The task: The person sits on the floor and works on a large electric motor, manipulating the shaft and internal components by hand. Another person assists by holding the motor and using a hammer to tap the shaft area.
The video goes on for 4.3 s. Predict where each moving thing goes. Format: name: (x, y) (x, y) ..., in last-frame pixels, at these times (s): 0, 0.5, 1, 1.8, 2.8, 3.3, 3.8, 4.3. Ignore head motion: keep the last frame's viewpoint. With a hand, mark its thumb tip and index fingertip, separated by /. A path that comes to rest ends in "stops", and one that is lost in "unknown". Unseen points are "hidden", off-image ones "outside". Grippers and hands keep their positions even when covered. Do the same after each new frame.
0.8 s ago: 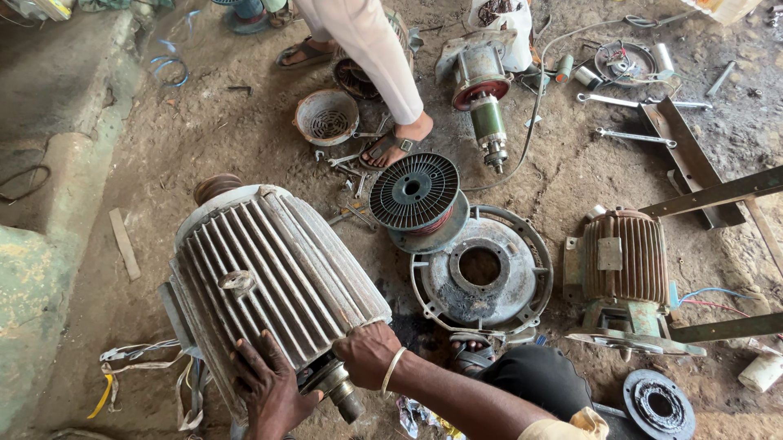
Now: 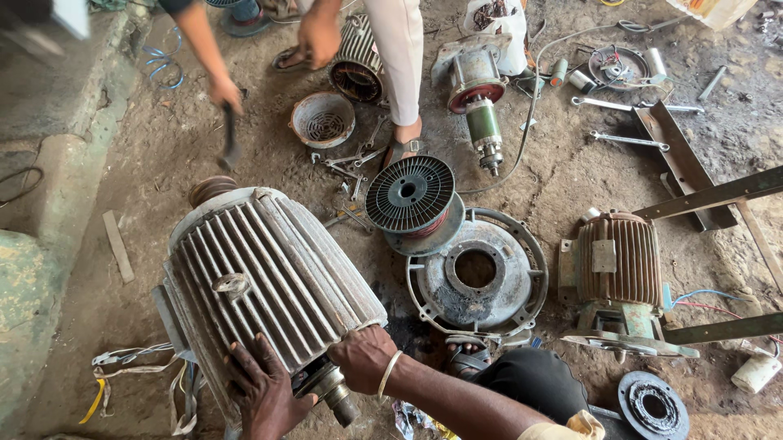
small dark metal piece: hidden hidden hidden (359, 254) (347, 313) (357, 311) stops
right hand: (361, 356)/(356, 365) (363, 353)/(359, 366) (359, 357)/(357, 369) (359, 250)/(359, 243) (356, 334)/(345, 318) (368, 330)/(361, 316) (364, 333)/(355, 319) (365, 333)/(358, 324)

